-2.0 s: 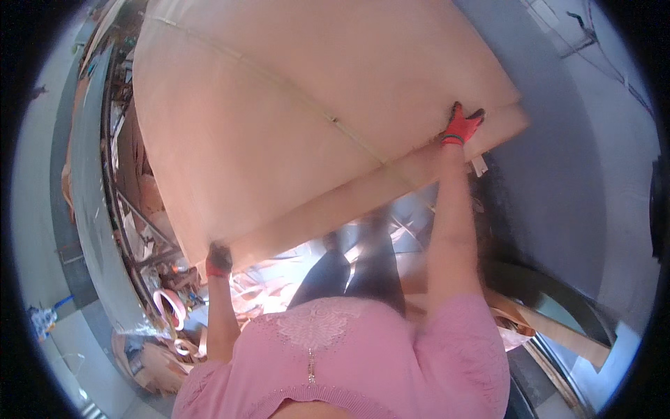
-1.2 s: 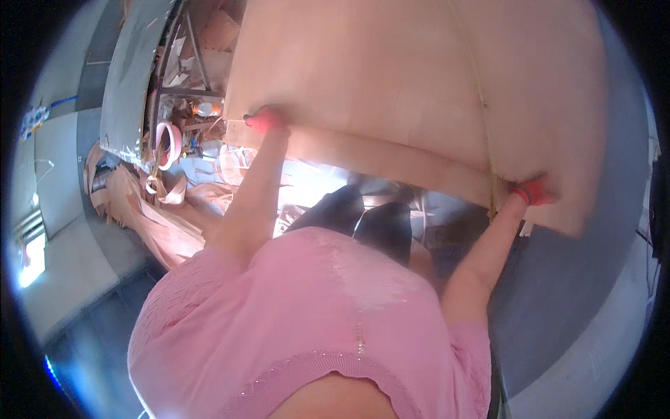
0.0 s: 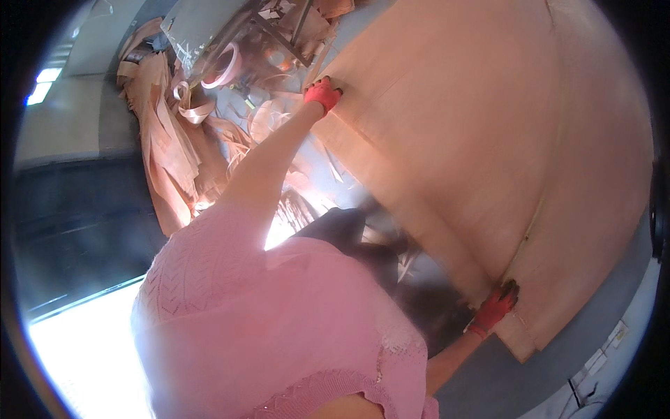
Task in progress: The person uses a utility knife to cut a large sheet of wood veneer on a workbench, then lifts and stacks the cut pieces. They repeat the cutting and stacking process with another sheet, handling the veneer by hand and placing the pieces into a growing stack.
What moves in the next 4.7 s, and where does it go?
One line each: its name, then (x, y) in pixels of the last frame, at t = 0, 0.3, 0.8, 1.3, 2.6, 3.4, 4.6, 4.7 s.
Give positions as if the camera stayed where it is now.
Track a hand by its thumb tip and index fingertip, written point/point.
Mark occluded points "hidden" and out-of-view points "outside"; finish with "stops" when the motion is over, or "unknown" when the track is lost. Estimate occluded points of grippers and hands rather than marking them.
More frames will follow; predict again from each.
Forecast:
large wood veneer sheet: (508, 136) (495, 141) (484, 127) (482, 124) (499, 106) (528, 87) (496, 92) (488, 129)
long thin bamboo stick: (551, 173) (537, 170) (504, 163) hidden (529, 105) (567, 49) (534, 79) (538, 142)
left hand: (341, 89)/(327, 79) (346, 85)/(332, 76) (348, 74)/(344, 81) (322, 75)/(327, 75) (336, 91)/(326, 78) (343, 80)/(343, 78) (335, 87)/(342, 87) (333, 85)/(339, 86)
right hand: (501, 287)/(515, 281) (506, 287)/(517, 286) (520, 275)/(534, 254) (423, 199)/(427, 158) (460, 253)/(483, 249) (448, 243)/(456, 239) (446, 219)/(448, 218) (457, 233)/(458, 231)

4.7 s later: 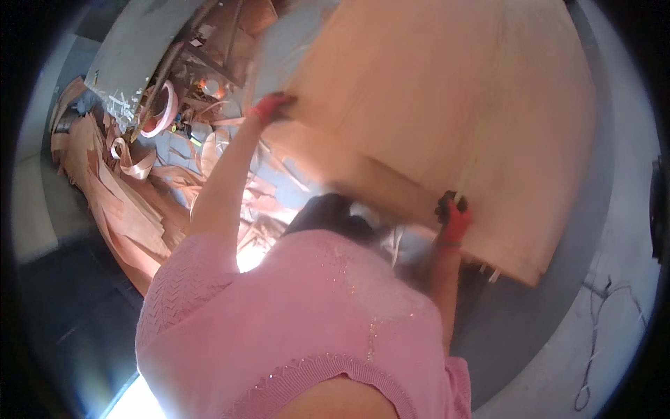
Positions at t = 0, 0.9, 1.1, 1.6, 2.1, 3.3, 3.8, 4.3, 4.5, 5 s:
large wood veneer sheet: (445, 100) (442, 102) (439, 114) (457, 77) (451, 65) (454, 115) (479, 98) (519, 120) stops
long thin bamboo stick: (492, 100) (519, 155) (530, 174) (550, 138) (540, 114) (529, 149) (552, 163) (551, 147) stops
left hand: (286, 98)/(289, 98) (287, 84)/(295, 86) (301, 73)/(306, 76) (295, 82)/(297, 81) (299, 76)/(296, 76) (288, 72)/(290, 72) (280, 68)/(268, 58) (441, 193)/(463, 163) (462, 214)/(484, 185) (470, 216)/(488, 188)
right hand: (447, 194)/(446, 192) (474, 235)/(482, 231) (483, 233)/(488, 229) (476, 224)/(481, 221) (483, 217)/(488, 214) (476, 215)/(483, 215) (496, 234)/(497, 232) (535, 259)/(538, 266) (538, 248)/(542, 261) (537, 244)/(546, 249)

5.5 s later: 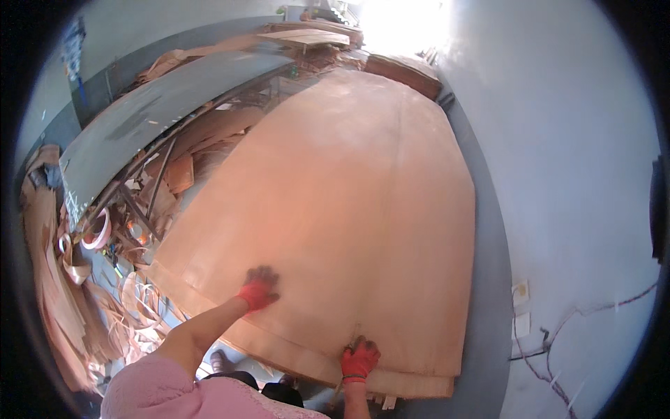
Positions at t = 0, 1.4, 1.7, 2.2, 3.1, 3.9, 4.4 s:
long thin bamboo stick: (387, 220) (181, 143) (145, 143) hidden hidden hidden hidden
right hand: (349, 350)/(363, 340) (143, 163)/(148, 163) (116, 151)/(118, 154) (75, 177)/(78, 175) (65, 170)/(67, 170) (73, 159)/(74, 159) unknown

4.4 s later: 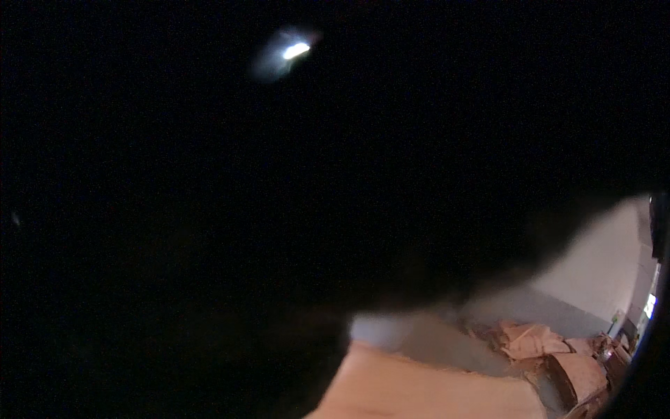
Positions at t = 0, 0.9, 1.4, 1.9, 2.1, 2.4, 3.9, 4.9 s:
long thin bamboo stick: hidden hidden (434, 357) (413, 353) (420, 377) (425, 390) (414, 403) hidden
large split wood veneer sheet: (434, 390) (434, 390) (434, 390) (394, 351) (407, 368) (410, 371) (417, 372) (446, 401)
left hand: (353, 225)/(363, 168) (372, 191)/(374, 178) (370, 287)/(369, 279) (351, 329)/(350, 322) (356, 340)/(354, 339) (363, 344)/(366, 339) (375, 347)/(373, 346) outside

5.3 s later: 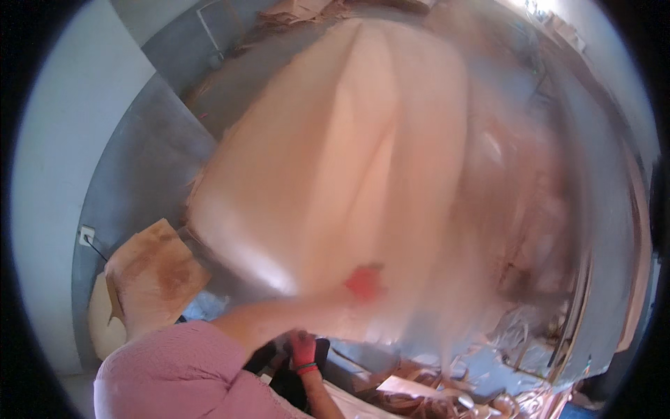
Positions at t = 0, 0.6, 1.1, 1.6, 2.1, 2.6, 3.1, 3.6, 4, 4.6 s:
long thin bamboo stick: hidden (312, 254) (352, 250) hidden hidden hidden hidden hidden hidden hidden
large split wood veneer sheet: (377, 178) (393, 215) (406, 172) (413, 226) (460, 257) (489, 250) (490, 250) (489, 251) (515, 237) (577, 232)
left hand: (382, 287)/(378, 279) (320, 271)/(320, 262) (358, 258)/(356, 260) (347, 291)/(344, 283) (392, 297)/(390, 290) (415, 283)/(405, 267) (418, 263)/(410, 251) (432, 261)/(429, 260) (452, 257)/(451, 245) (530, 248)/(530, 241)
right hand: (293, 328)/(294, 328) (307, 333)/(326, 327) (346, 308)/(358, 290) (470, 330)/(480, 308) (546, 334)/(552, 317) (547, 360)/(566, 342) (538, 377)/(561, 369) (519, 375)/(539, 359) (518, 387)/(531, 371) (556, 418)/(566, 401)

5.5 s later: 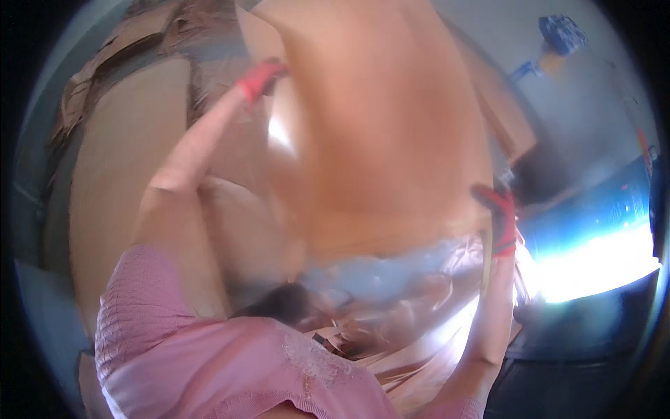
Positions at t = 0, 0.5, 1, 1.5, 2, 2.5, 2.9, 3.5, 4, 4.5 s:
long thin bamboo stick: (487, 262) (525, 246) (532, 198) (540, 204) (529, 209) (521, 212) hidden hidden hidden hidden
large split wood veneer sheet: (382, 126) (397, 114) (423, 103) (436, 110) (424, 126) (433, 125) (422, 126) (419, 121) (429, 119) (440, 125)
left hand: (284, 72)/(287, 75) (286, 75)/(284, 77) (320, 92)/(311, 88) (384, 121)/(373, 118) (412, 176)/(394, 161) (395, 180)/(379, 165) (401, 179)/(385, 167) (428, 186)/(412, 169) (414, 189)/(403, 169) (404, 190)/(395, 170)
right hand: (480, 200)/(475, 188) (514, 192)/(510, 176) (518, 164)/(512, 152) (523, 174)/(519, 162) (516, 184)/(513, 174) (504, 185)/(501, 174) (500, 179)/(496, 168) (494, 181)/(494, 168) (494, 219)/(500, 211) (489, 203)/(486, 204)

